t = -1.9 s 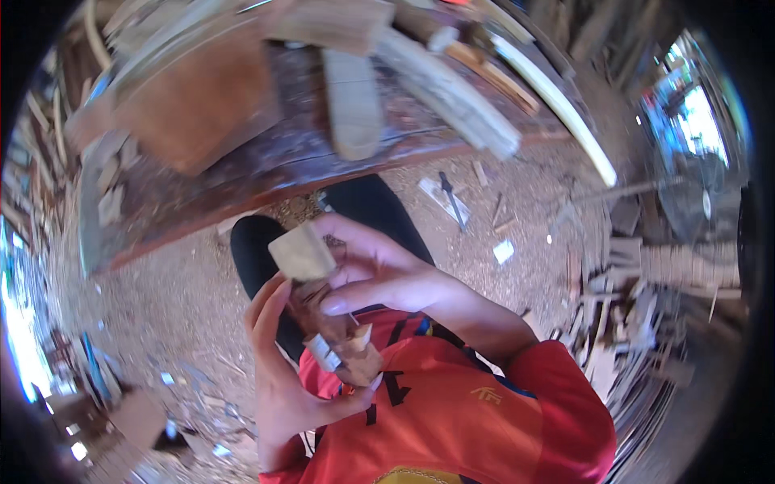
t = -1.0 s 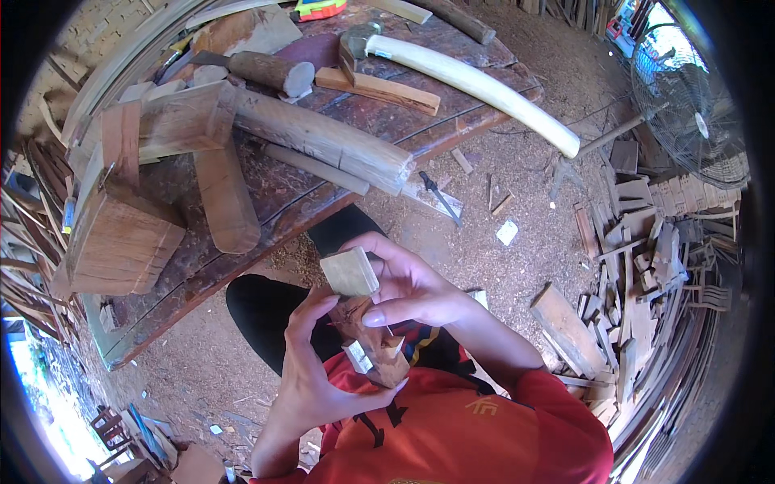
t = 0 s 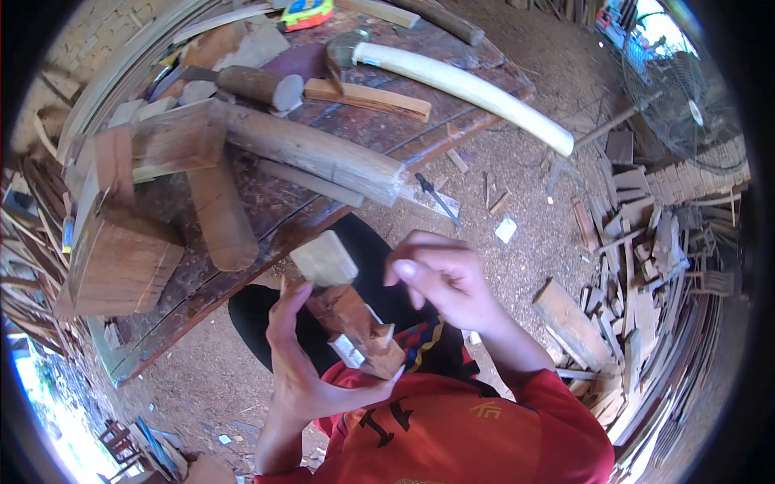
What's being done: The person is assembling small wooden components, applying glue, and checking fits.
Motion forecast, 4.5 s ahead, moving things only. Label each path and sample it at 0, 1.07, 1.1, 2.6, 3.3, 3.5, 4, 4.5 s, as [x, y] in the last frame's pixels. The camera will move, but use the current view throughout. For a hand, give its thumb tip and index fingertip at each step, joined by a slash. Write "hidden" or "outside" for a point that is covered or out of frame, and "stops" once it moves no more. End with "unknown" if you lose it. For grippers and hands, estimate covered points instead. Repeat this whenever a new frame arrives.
reddish-brown wooden block assembly with pale tabs: [349, 315] [329, 241] [327, 233] [479, 167] [489, 174] [494, 176] [505, 181] [514, 189]
white plastic glue bottle: hidden outside outside [592, 114] [610, 107] [614, 109] hidden hidden
left hand: [387, 372]/[295, 289] [391, 344]/[257, 209] [389, 339]/[257, 202] [439, 218]/[471, 90] [455, 224]/[503, 94] [460, 226]/[508, 97] [467, 237]/[518, 110] [480, 240]/[537, 120]
right hand: [402, 273]/[401, 288] outside outside [610, 144]/[584, 83] [636, 131]/[602, 78] [643, 130]/[605, 79] unknown

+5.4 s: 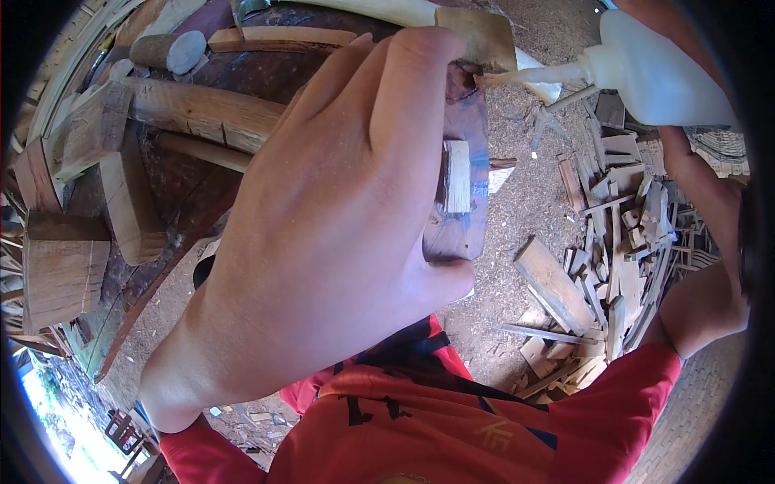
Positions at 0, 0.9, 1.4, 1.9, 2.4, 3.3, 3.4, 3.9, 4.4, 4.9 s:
reddish-brown wooden block assembly with pale tabs: [466, 143] [471, 146] [466, 151] [464, 159] [464, 170] [480, 188] [459, 181] [416, 134] [402, 129] [432, 150]
white plastic glue bottle: [660, 73] [664, 78] [657, 82] [647, 90] [629, 127] outside outside outside hidden hidden
left hand: [431, 228]/[503, 62] [430, 231]/[491, 74] [431, 244]/[481, 79] [449, 208]/[494, 61] [452, 233]/[510, 60] [479, 258]/[491, 75] [462, 256]/[455, 85] [432, 182]/[388, 32] [413, 221]/[386, 39] [422, 241]/[428, 45]
right hand: [670, 133]/[639, 46] [665, 145]/[640, 53] [660, 142]/[636, 50] [664, 148]/[646, 56] [634, 181]/[636, 81] unknown

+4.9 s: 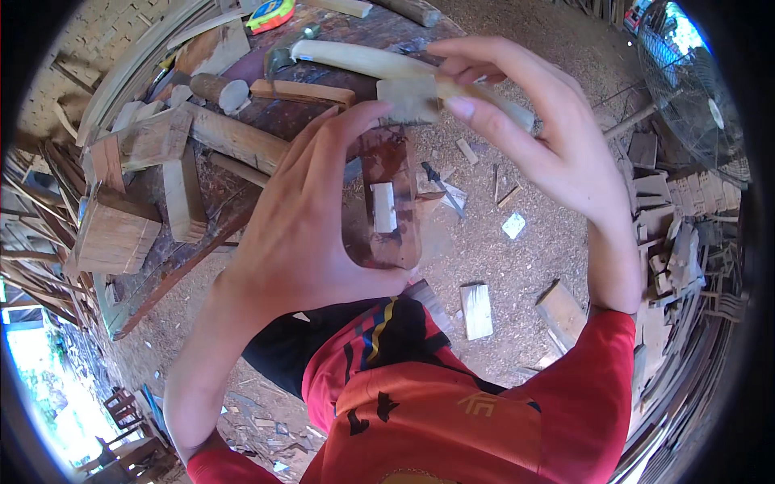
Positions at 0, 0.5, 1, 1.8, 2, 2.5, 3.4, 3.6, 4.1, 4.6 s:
reddish-brown wooden block assembly with pale tabs: [392, 181] [423, 217] [457, 230] [454, 230] [450, 230] [448, 238] [442, 247] [441, 248] [443, 248] [436, 245]
left hand: [393, 254]/[382, 105] [407, 282]/[434, 148] [442, 292]/[475, 170] [445, 291]/[476, 168] [441, 292]/[469, 167] [431, 287]/[457, 175] [435, 296]/[452, 178] [437, 301]/[453, 182] [438, 306]/[453, 175] [453, 306]/[393, 162]
right hand: [464, 112]/[440, 48] [467, 163]/[448, 130] [501, 179]/[491, 139] [477, 283]/[505, 144] [473, 282]/[495, 147] [469, 285]/[471, 138] [457, 298]/[447, 147] [449, 314]/[440, 156] [448, 318]/[450, 152] [450, 297]/[450, 168]

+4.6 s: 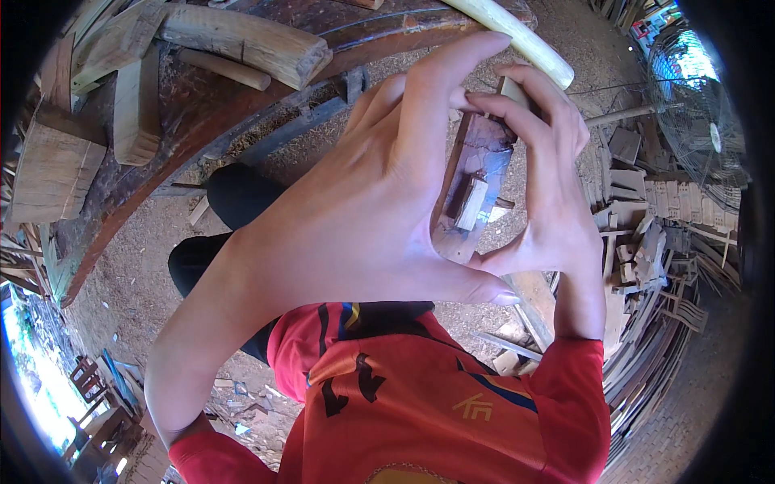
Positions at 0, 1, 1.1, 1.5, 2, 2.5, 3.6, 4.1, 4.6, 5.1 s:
reddish-brown wooden block assembly with pale tabs: [477, 179] [594, 206] [598, 208] [594, 174] [635, 179] [655, 260] [654, 249] [641, 229] [641, 221] [641, 206]
left hand: [484, 259]/[502, 37] [367, 303]/[350, 22] [309, 311]/[320, 22] [305, 265]/[320, 71] [374, 267]/[388, 209] [359, 269]/[368, 231] [369, 210]/[380, 185] [364, 209]/[376, 183] [366, 212]/[377, 187] [366, 217]/[379, 193]
right hand: [464, 249]/[497, 93] [579, 245]/[593, 83] [581, 261]/[588, 80] [590, 206]/[596, 49] [605, 238]/[664, 118] [638, 254]/[674, 260] [636, 240]/[669, 252] [633, 226]/[661, 234] [633, 222]/[659, 225] [620, 211]/[655, 204]

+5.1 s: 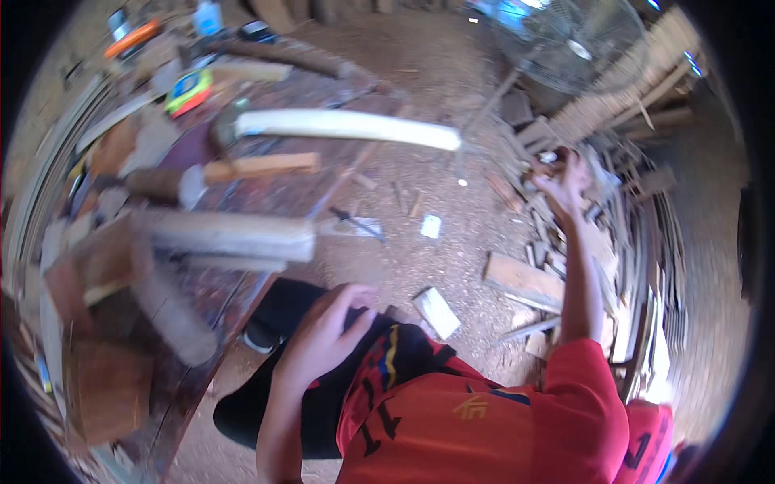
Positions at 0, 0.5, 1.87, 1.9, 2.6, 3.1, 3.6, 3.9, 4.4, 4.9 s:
reddish-brown wooden block assembly with pale tabs: [551, 162] [548, 164] [442, 218] [444, 218] [541, 161] [615, 64] [576, 84] [528, 123] [424, 60] [414, 70]
left hand: [373, 311]/[371, 290] [375, 311]/[374, 290] [442, 269]/[432, 260] [443, 272]/[434, 262] [448, 321]/[450, 302] [427, 331]/[431, 311] [420, 327]/[424, 307] [419, 323]/[418, 305] [401, 309]/[399, 292] [400, 297]/[399, 279]
right hand: [538, 179]/[561, 152] [534, 180]/[558, 148] [442, 263]/[451, 176] [441, 265]/[451, 176] [556, 201]/[528, 114] [669, 107]/[600, 35] [610, 122]/[555, 53] [525, 157]/[536, 84] [429, 92]/[442, 36] [417, 95]/[423, 45]

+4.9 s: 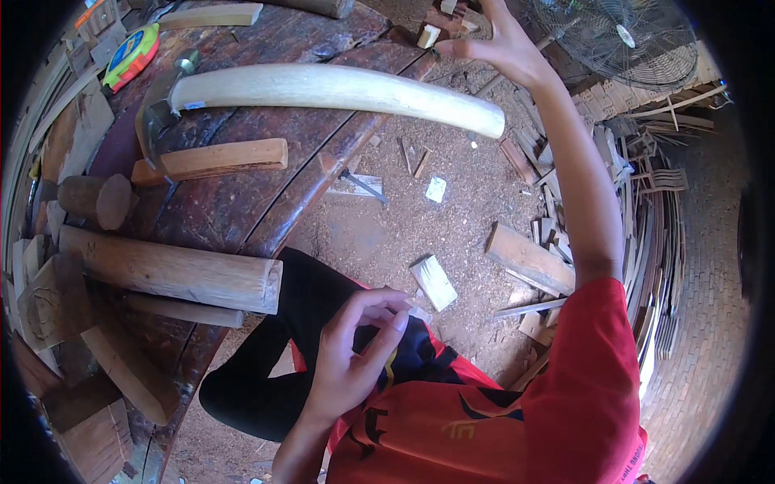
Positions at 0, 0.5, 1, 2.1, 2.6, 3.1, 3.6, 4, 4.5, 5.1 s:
reddish-brown wooden block assembly with pale tabs: [446, 17] [453, 24] [502, 74] [518, 103] [518, 125] [504, 150] [505, 176] [572, 167] hidden hidden
left hand: [400, 319]/[401, 295] [395, 308]/[397, 288] [404, 285]/[403, 264] [405, 324]/[401, 301] [406, 330]/[405, 308] [407, 324]/[403, 301] [377, 330]/[363, 302] [342, 376]/[329, 351] [266, 465]/[249, 443] outside
right hand: [449, 50]/outside [457, 56]/outside [504, 109]/[509, 39] [510, 143]/[532, 68] [508, 159]/[530, 87] [490, 187]/[514, 108] [495, 207]/[517, 127] [553, 206]/[575, 86] unknown

